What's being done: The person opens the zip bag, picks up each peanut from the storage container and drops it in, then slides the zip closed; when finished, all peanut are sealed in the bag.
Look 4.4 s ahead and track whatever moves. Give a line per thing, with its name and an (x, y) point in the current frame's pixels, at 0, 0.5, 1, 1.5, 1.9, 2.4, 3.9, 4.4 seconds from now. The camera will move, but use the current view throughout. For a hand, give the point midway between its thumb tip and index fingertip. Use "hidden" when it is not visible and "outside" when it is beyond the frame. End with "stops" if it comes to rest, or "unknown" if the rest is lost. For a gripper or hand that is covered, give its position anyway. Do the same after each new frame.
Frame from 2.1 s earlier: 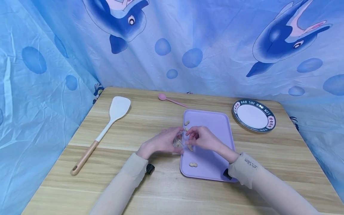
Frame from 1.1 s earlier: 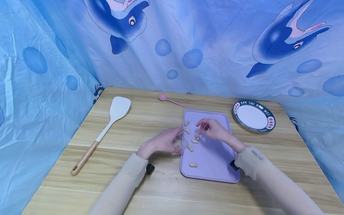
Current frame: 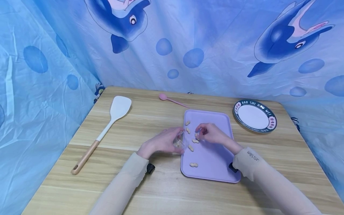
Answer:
peanut in shell: (197, 137) (197, 136) (197, 135) (197, 133) (197, 130) (191, 130) (182, 138) hidden
right hand: (194, 136) (193, 137) (194, 136) (194, 135) (195, 132) (189, 133) (184, 138) (184, 138)

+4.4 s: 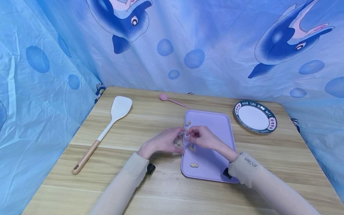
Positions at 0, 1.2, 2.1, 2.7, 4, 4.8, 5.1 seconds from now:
peanut in shell: hidden (196, 141) (196, 141) (195, 138) (183, 139) hidden hidden
right hand: (185, 139) (193, 143) (193, 144) (192, 141) (180, 142) stops

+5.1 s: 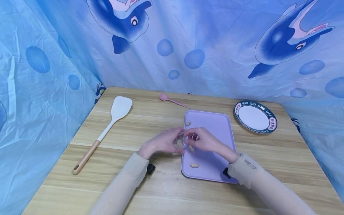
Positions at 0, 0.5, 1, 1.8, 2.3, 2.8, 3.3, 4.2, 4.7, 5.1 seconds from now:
peanut in shell: (192, 149) (192, 149) (192, 149) (191, 147) (192, 145) (194, 137) (188, 136) (183, 140) hidden hidden
right hand: (183, 141) (190, 141) (190, 146) (188, 150) (190, 148) (192, 140) (186, 139) (183, 141) (184, 141) (188, 142)

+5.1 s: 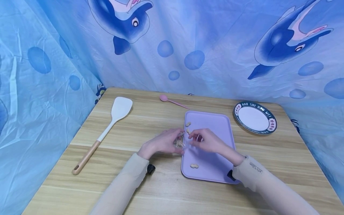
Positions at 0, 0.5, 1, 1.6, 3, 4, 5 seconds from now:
peanut in shell: (195, 166) (195, 166) (195, 166) (193, 165) (193, 142) (186, 135) hidden
right hand: (188, 143) (190, 150) (189, 164) (189, 168) (190, 146) (183, 137) (187, 133)

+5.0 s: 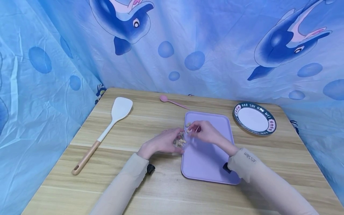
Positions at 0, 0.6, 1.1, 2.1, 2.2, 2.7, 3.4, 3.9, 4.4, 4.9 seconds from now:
peanut in shell: (189, 133) (189, 133) (189, 133) (190, 131) (191, 131) (192, 132) (185, 137) (183, 141) hidden hidden
right hand: (187, 133) (188, 127) (185, 133) (187, 133) (189, 133) (189, 134) (182, 140) (182, 141) (182, 140) (186, 135)

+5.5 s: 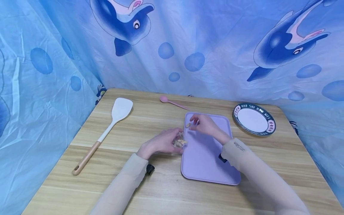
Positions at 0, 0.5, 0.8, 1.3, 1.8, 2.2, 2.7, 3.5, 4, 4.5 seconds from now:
peanut in shell: (188, 125) (188, 125) (188, 125) (189, 125) (190, 125) (190, 126) (188, 131) (182, 139) hidden hidden
right hand: (187, 125) (184, 127) (184, 127) (184, 127) (186, 127) (186, 127) (184, 134) (179, 140) stops

